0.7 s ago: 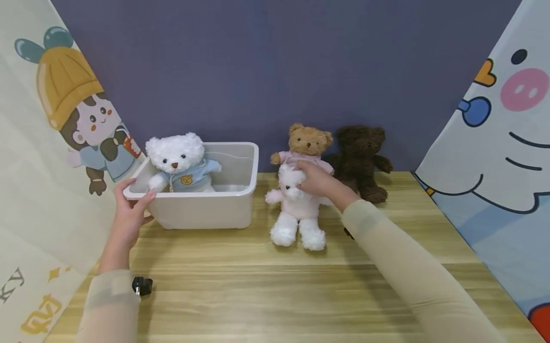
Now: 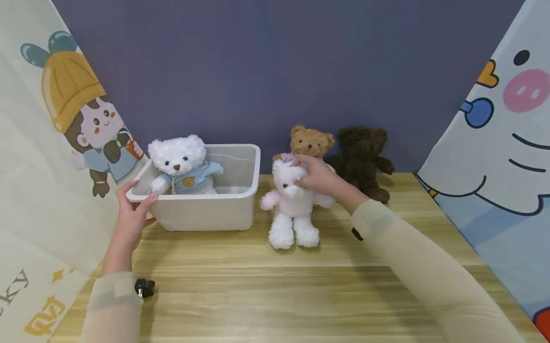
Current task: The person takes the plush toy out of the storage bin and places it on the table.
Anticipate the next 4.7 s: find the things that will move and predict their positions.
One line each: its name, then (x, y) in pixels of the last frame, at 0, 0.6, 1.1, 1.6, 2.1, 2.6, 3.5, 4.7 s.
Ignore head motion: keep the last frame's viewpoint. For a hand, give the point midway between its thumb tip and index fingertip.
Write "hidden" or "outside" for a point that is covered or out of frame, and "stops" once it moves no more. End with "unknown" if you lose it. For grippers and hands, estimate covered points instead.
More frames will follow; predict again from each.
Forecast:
right hand: (297, 175) (298, 166) (288, 157) (255, 143) (221, 138) (184, 142) (176, 153) (166, 137)

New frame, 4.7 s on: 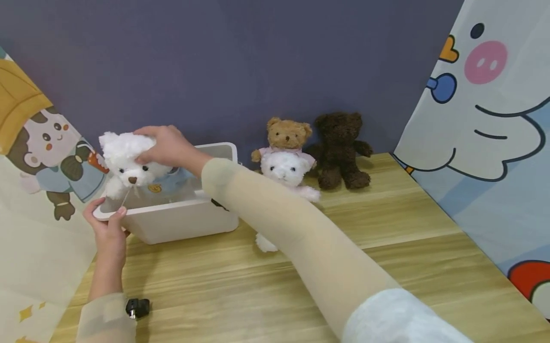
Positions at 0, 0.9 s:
white teddy bear in blue shirt: (148, 175) (171, 127)
right hand: (130, 145) (234, 115)

